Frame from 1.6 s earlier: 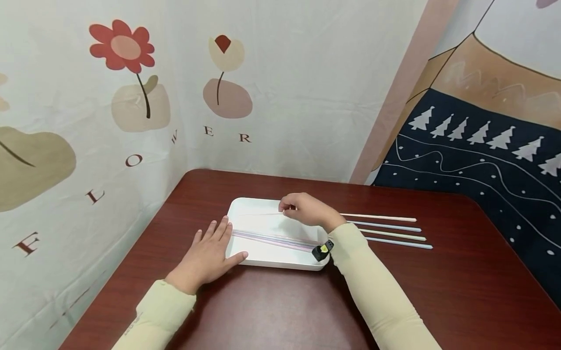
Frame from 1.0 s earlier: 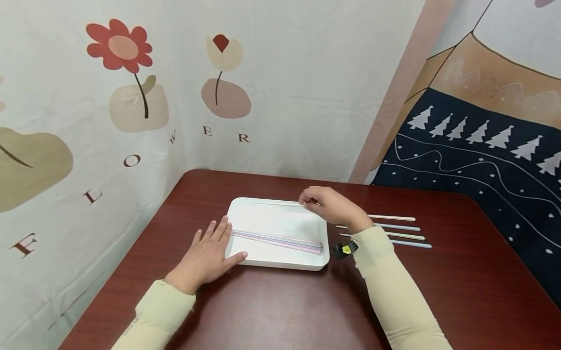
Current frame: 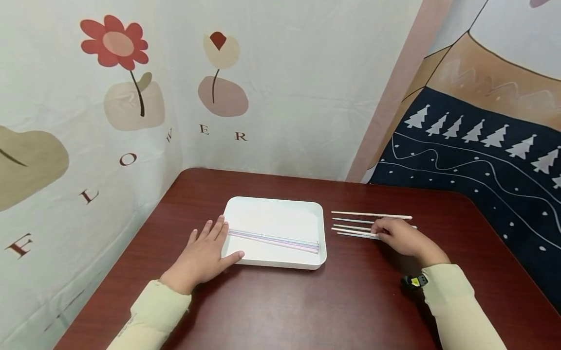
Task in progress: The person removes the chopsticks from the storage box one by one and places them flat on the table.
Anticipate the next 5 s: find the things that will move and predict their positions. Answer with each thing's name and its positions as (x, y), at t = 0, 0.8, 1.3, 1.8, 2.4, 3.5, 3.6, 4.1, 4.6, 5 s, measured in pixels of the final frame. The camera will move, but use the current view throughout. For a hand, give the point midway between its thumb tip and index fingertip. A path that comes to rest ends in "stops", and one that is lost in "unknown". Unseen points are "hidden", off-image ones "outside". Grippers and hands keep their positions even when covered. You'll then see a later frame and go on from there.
cream chopstick: (376, 234) (385, 247) stops
right hand: (368, 236) (375, 247) (371, 240) (335, 222) (287, 214) (263, 234) stops

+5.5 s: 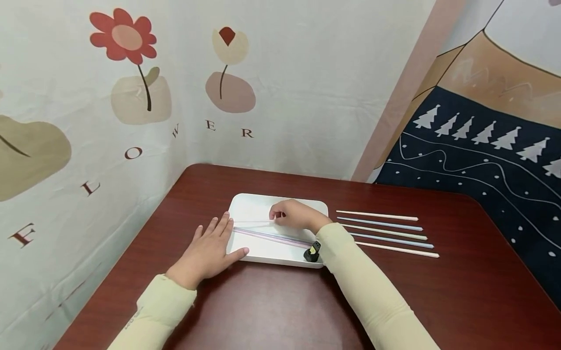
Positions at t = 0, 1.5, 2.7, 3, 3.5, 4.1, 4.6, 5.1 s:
pink chopstick: (276, 220) (359, 231) (393, 257) stops
right hand: (267, 222) (349, 232) (383, 259) (383, 260) (357, 240) (294, 214) (271, 221) (267, 236)

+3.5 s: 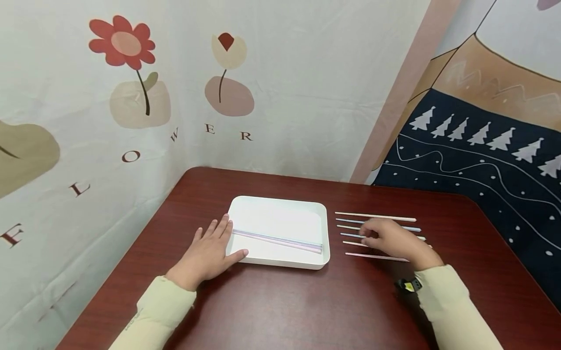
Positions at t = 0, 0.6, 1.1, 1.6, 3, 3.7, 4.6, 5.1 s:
pale green chopstick: (277, 237) (277, 237) (277, 237) (277, 237) (275, 225) (281, 214) (338, 224) (379, 245)
right hand: (355, 241) (293, 215) (270, 222) (266, 237) (265, 227) (271, 215) (332, 224) (370, 246)

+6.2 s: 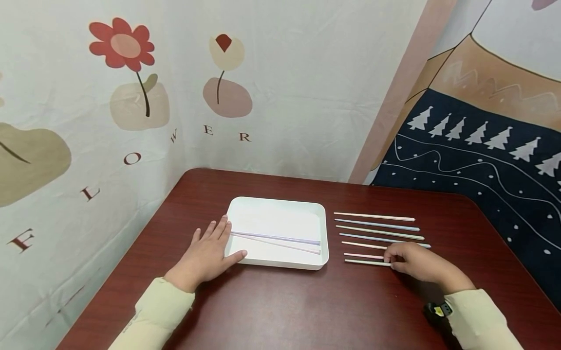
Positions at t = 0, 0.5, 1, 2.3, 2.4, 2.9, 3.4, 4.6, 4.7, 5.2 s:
purple chopstick: (275, 238) (275, 238) (275, 238) (275, 238) (275, 238) (275, 238) (275, 238) (275, 225) (275, 221) (284, 211)
right hand: (381, 266) (380, 266) (382, 267) (288, 222) (283, 224) (268, 232) (267, 237) (266, 226) (267, 224) (276, 212)

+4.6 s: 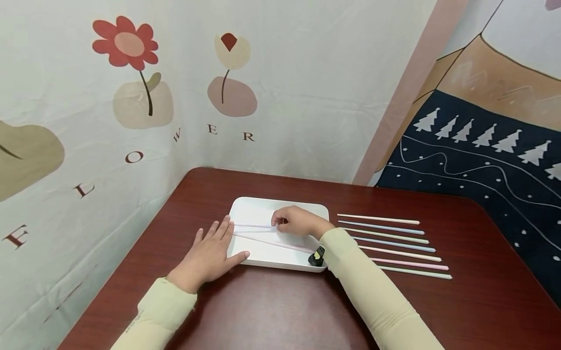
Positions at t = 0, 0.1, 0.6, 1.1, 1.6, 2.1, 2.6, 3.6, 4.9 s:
purple chopstick: (278, 227) (278, 223) (287, 213) (323, 220) (359, 237) (391, 251) (408, 271) (404, 281) (405, 282)
right hand: (269, 228) (270, 225) (279, 213) (314, 221) (350, 238) (381, 252) (398, 272) (393, 281) (298, 226)

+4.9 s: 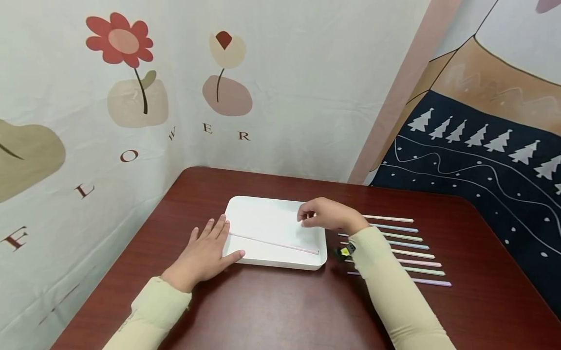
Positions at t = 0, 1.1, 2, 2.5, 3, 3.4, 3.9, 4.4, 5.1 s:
pink chopstick: (273, 243) (273, 243) (270, 233) (269, 229) (270, 216) (278, 214) (301, 213) (349, 228) (399, 273)
right hand: (294, 225) (258, 238) (258, 235) (259, 230) (258, 217) (265, 215) (290, 215) (339, 231) (384, 273)

